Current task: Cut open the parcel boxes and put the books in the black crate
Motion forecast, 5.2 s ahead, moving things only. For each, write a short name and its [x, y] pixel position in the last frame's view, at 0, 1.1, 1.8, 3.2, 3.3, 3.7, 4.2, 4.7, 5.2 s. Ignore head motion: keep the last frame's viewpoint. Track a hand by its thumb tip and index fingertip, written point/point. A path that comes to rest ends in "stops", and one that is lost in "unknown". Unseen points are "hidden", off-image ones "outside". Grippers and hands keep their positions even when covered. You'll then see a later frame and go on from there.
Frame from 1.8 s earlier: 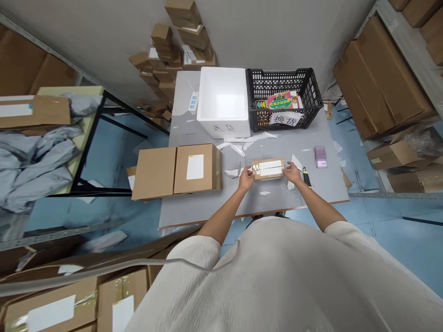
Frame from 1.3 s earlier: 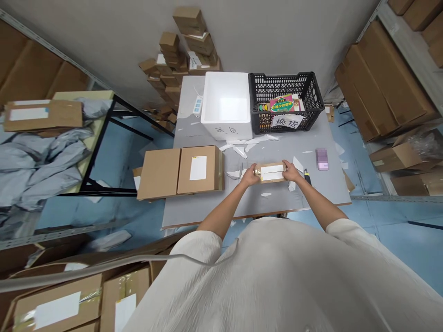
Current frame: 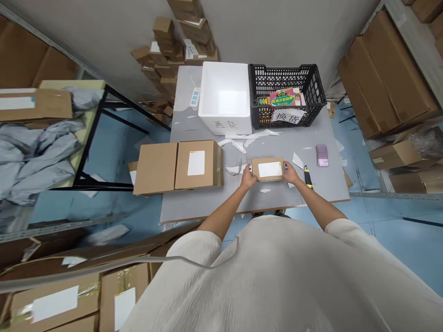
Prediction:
small taped cardboard parcel with white labels: [268, 169] [270, 162] [270, 161] [272, 159] [273, 159] [257, 160] [251, 161] [268, 164] [267, 166]
left hand: [257, 175]/[252, 163] [257, 168]/[255, 163] [272, 175]/[274, 161] [265, 168]/[271, 163] [266, 170]/[273, 164] [266, 170]/[271, 161] [240, 171]/[242, 163] [257, 178]/[259, 169] [258, 180]/[261, 171]
right hand: [281, 173]/[282, 161] [284, 164]/[284, 163] [286, 160]/[283, 164] [282, 166]/[283, 160] [282, 165]/[281, 160] [274, 160]/[269, 161] [264, 168]/[265, 166] [279, 171]/[279, 168] [285, 173]/[282, 170]

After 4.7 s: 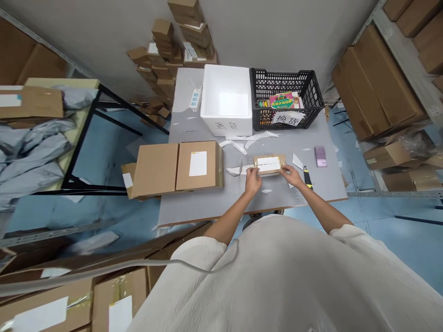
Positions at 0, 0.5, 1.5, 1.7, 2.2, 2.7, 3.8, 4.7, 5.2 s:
left hand: [258, 178]/[260, 170] [260, 180]/[262, 172] [260, 184]/[262, 172] [260, 184]/[261, 172] [260, 184]/[262, 172] [261, 181]/[261, 171] [266, 183]/[268, 173] stops
right hand: [280, 172]/[280, 169] [285, 173]/[283, 170] [303, 182]/[304, 180] [303, 182]/[304, 180] [302, 182]/[304, 180] [308, 180]/[307, 180] [317, 174]/[316, 172] stops

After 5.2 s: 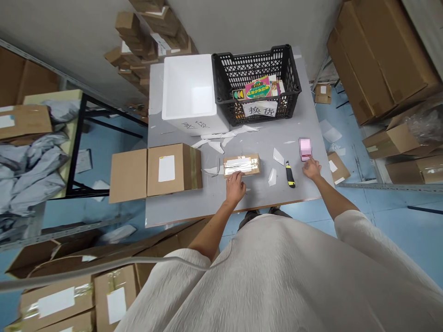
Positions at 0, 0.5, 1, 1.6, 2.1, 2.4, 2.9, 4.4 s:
right hand: [304, 169]/[303, 166] [299, 157]/[300, 155] [298, 154]/[300, 152] [307, 162]/[307, 159] [306, 161]/[307, 159] [309, 163]/[309, 161] [307, 169]/[308, 166] [286, 177]/[293, 174]

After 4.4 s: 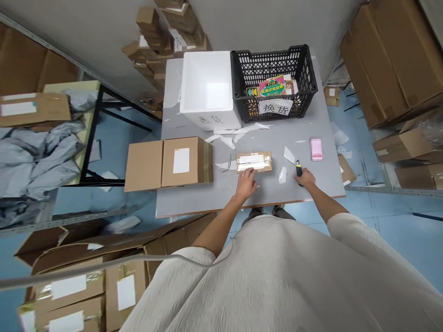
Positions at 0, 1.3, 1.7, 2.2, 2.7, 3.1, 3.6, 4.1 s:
black and yellow utility knife: [299, 170] [258, 160] [252, 161] [251, 161] [251, 161] [251, 162] [258, 160] [270, 158]
right hand: [295, 176]/[302, 173] [264, 162]/[264, 161] [257, 162]/[258, 161] [256, 162]/[256, 161] [255, 162]/[256, 160] [255, 162]/[257, 161] [267, 160]/[266, 160] [280, 159]/[278, 158]

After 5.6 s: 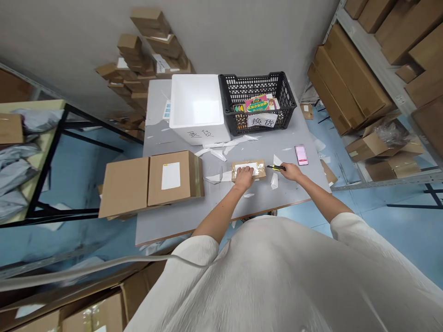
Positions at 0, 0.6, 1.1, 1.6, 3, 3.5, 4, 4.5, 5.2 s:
black and yellow utility knife: [277, 167] [272, 166] [276, 173] [276, 175] [275, 172] [275, 171] [280, 162] [255, 161] [262, 165]
left hand: [252, 179]/[254, 172] [252, 180]/[254, 172] [252, 180]/[254, 172] [253, 179]/[255, 172] [250, 171]/[253, 163] [250, 169]/[252, 162] [251, 172]/[251, 163] [245, 180]/[246, 178] [239, 175]/[243, 172]
right hand: [282, 170]/[280, 169] [276, 167]/[274, 166] [271, 176]/[277, 177] [271, 177]/[276, 178] [276, 175]/[272, 169] [276, 174]/[273, 168] [281, 167]/[280, 160] [258, 166]/[256, 162] [262, 170]/[262, 167]

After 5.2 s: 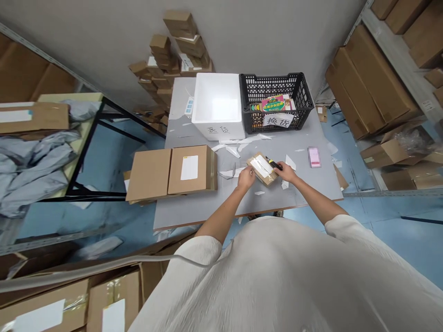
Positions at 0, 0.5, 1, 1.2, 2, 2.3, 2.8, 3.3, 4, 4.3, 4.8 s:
black and yellow utility knife: [274, 164] [276, 164] [268, 153] [271, 154] [280, 168] [285, 164] [282, 166] [282, 169] stops
left hand: [252, 172]/[255, 170] [260, 173]/[257, 165] [274, 180]/[265, 165] [268, 184]/[266, 165] [264, 178]/[267, 169] [264, 177]/[267, 169] [263, 178]/[268, 170] [264, 177]/[268, 170] [260, 169]/[264, 159] stops
right hand: [274, 169]/[274, 165] [275, 167]/[276, 165] [266, 156]/[269, 155] [268, 155]/[270, 155] [278, 168]/[280, 169] [285, 166]/[286, 167] [285, 166]/[282, 165] [286, 169]/[283, 170] [285, 171]/[282, 169] stops

